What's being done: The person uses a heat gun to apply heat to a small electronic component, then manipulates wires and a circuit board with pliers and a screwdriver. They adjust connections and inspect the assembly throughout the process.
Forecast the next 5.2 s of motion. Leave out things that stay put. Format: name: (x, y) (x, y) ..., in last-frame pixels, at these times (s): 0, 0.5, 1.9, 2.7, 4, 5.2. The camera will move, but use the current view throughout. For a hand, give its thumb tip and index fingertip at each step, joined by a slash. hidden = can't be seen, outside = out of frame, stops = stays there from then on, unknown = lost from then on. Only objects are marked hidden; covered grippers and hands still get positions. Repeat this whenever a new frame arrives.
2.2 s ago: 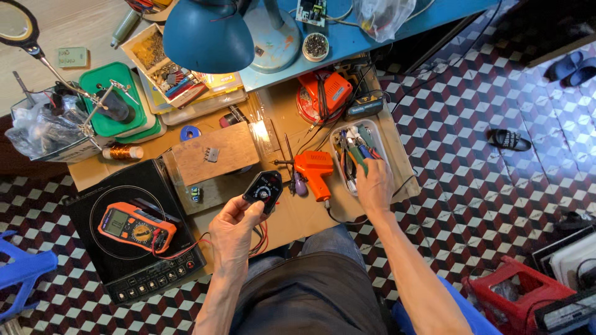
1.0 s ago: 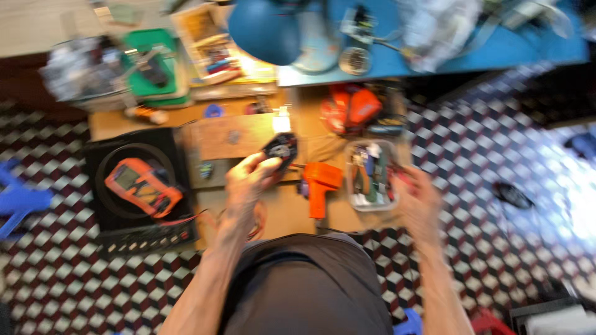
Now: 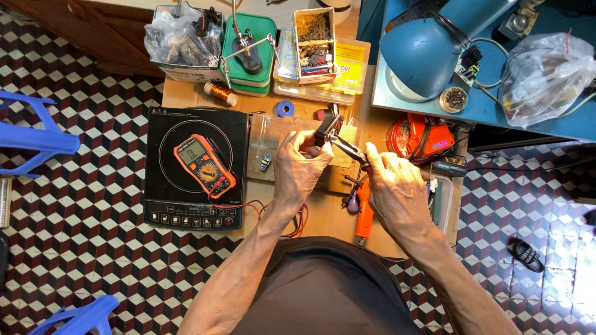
black timer relay housing with dial: (327, 129) (328, 130) (341, 142) (362, 167) (362, 162) (372, 161)
red and black handled pliers: (358, 155) (358, 156) (365, 186) (383, 205) stops
left hand: (330, 148)/(321, 137) (329, 149)/(323, 137) (336, 159)/(331, 142) (346, 172)/(347, 174) (353, 156)/(357, 166) (357, 157)/(365, 166)
right hand: (371, 170)/(372, 144) (370, 170)/(370, 145) (365, 189)/(355, 203) (387, 213)/(371, 217) (380, 208)/(372, 223) (389, 208)/(371, 217)

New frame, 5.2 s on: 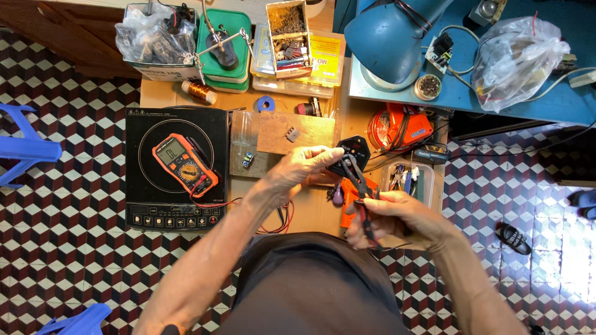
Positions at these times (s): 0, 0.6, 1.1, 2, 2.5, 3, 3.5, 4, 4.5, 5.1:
black timer relay housing with dial: (350, 154) (344, 146) (344, 146) (339, 154) (337, 160) (337, 145) (346, 152) (343, 137) (343, 139) (288, 162)
red and black handled pliers: (361, 194) (342, 191) (346, 188) (357, 197) (356, 196) (337, 184) (361, 186) (345, 178) (341, 183) (389, 206)
left hand: (335, 152)/(344, 159) (330, 149)/(340, 154) (328, 148)/(339, 148) (329, 145)/(335, 155) (330, 147)/(329, 160) (322, 151)/(331, 152) (336, 139)/(340, 145) (325, 136)/(341, 139) (324, 144)/(338, 144) (274, 165)/(297, 166)
right hand: (369, 200)/(353, 210) (347, 194)/(328, 202) (347, 192)/(334, 204) (362, 203)/(342, 208) (358, 200)/(342, 211) (337, 189)/(322, 198) (368, 191)/(352, 203) (345, 186)/(334, 200) (341, 189)/(325, 194) (380, 188)/(371, 188)

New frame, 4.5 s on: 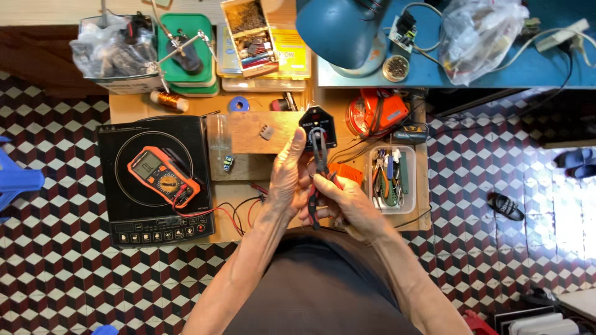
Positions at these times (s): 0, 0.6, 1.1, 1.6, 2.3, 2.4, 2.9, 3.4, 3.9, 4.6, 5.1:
black timer relay housing with dial: (318, 128) (267, 158) (266, 167) (276, 169) (290, 163) (287, 162) (283, 156) (285, 155) (286, 149) (292, 146) (294, 144)
red and black handled pliers: (320, 173) (379, 190) stops
green circuit board with blue relay and pins: hidden (291, 159) (301, 172) (306, 172) (317, 158) (314, 161) (308, 161) (301, 164) (298, 158) (300, 147) (308, 145)
left hand: (299, 135)/(314, 134) (253, 163)/(278, 161) (254, 163)/(280, 160) (256, 144)/(294, 152) (274, 138)/(306, 148) (272, 137)/(302, 146) (267, 135)/(293, 135) (264, 133)/(292, 131) (264, 128)/(293, 126) (279, 133)/(302, 133) (287, 137)/(303, 126)
right hand: (320, 180)/(306, 186) (365, 173)/(358, 174) (307, 169)/(301, 162) (299, 186)/(311, 157) (313, 168)/(318, 144) (327, 158)/(319, 147) (320, 154)/(318, 146) (310, 144)/(301, 152) (295, 170)/(303, 153) (295, 161)/(309, 137) (304, 153)/(312, 145)

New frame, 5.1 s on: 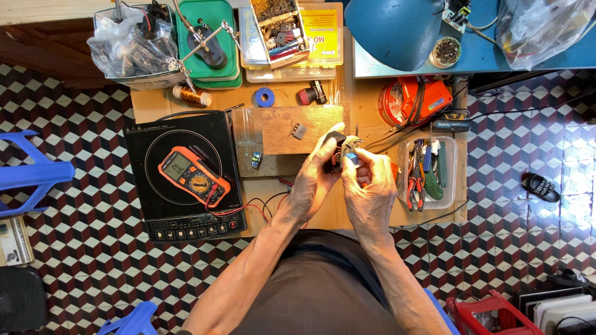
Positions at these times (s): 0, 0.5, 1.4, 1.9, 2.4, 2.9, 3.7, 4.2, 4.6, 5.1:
black timer relay housing with dial: (333, 149) (331, 146) (334, 148) (332, 146) (334, 142) (331, 147) (350, 155) (362, 160) stops
left hand: (326, 142)/(342, 126) (332, 146)/(332, 127) (332, 149)/(331, 123) (333, 154)/(328, 124) (325, 147)/(333, 124) (339, 160)/(334, 127) (356, 180)/(343, 126) (381, 183)/(355, 133) (379, 180)/(354, 135) (378, 177)/(350, 135)
right hand: (346, 160)/(355, 151) (342, 165)/(352, 155) (351, 163)/(361, 158) (342, 164)/(351, 157) (338, 161)/(347, 153) (340, 169)/(347, 155) (365, 172)/(366, 153) (378, 181)/(373, 150) (377, 175)/(373, 145) (377, 172)/(373, 145)

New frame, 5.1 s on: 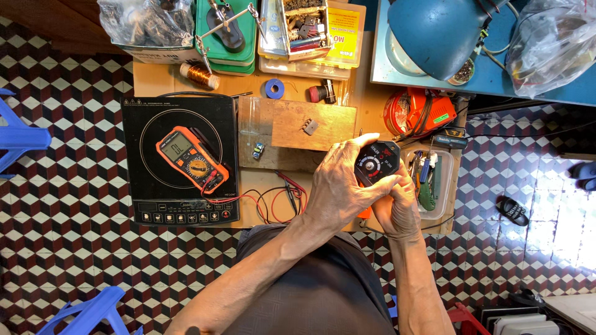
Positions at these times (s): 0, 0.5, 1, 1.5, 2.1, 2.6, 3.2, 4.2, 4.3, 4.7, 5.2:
black timer relay housing with dial: (377, 162) (377, 158) (336, 143) (337, 147) (341, 149) (331, 144) (276, 167) (231, 181) (227, 181) (225, 180) (230, 176)
green circuit board with blue relay and pins: hidden hidden (349, 145) (351, 148) (353, 152) (338, 149) (277, 170) (227, 180) (223, 181) (221, 180) (226, 174)
small rectangular wooden board: (314, 126) (314, 126) (314, 126) (314, 126) (314, 126) (314, 126) (314, 126) (312, 128) (310, 129) (311, 129) (321, 204)
small grey component with pins: (310, 127) (310, 127) (310, 127) (310, 127) (310, 127) (310, 127) (310, 127) (308, 128) (306, 129) (308, 131) (324, 209)
left hand: (397, 181)/(374, 136) (391, 176)/(374, 129) (326, 144)/(346, 140) (328, 143)/(345, 144) (337, 145)/(353, 145) (321, 145)/(339, 144) (277, 181)/(281, 167) (224, 189)/(228, 175) (222, 190)/(225, 175) (218, 190)/(221, 176) (223, 183)/(226, 172)
right hand: (387, 177)/(384, 150) (388, 176)/(387, 150) (350, 164)/(351, 143) (352, 166)/(354, 149) (356, 167)/(354, 154) (331, 164)/(342, 149) (304, 196)/(304, 176) (292, 144)/(315, 109) (293, 153)/(313, 109) (309, 161)/(303, 103) (315, 233)/(326, 189)

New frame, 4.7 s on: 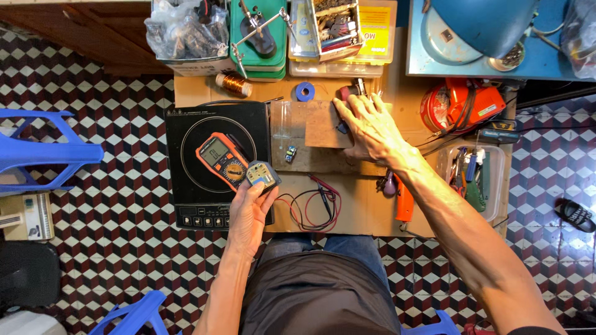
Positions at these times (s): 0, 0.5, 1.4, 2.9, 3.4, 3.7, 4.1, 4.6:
black timer relay housing with dial: (264, 176) (267, 172) (276, 184) (364, 198) (379, 154) (398, 145) (389, 148) (387, 146)
green circuit board with blue relay and pins: (260, 176) (264, 171) (272, 183) (362, 202) (378, 156) (399, 146) stops
small rectangular wooden board: (346, 125) (358, 198) (348, 130) (361, 127) stops
small grey component with pins: (342, 127) (361, 203) (350, 135) (361, 128) stops
left hand: (258, 185)/(259, 172) (262, 179)/(263, 169) (273, 192)/(269, 179) (367, 213)/(353, 199) (386, 165)/(372, 148) (403, 160)/(388, 139) stops
right hand: (344, 157)/(337, 99) (352, 229)/(363, 182) (346, 161)/(361, 108) (393, 130)/(389, 129) (437, 141)/(433, 142) (452, 148)/(442, 141) (424, 152)/(419, 145) (410, 148)/(407, 142)

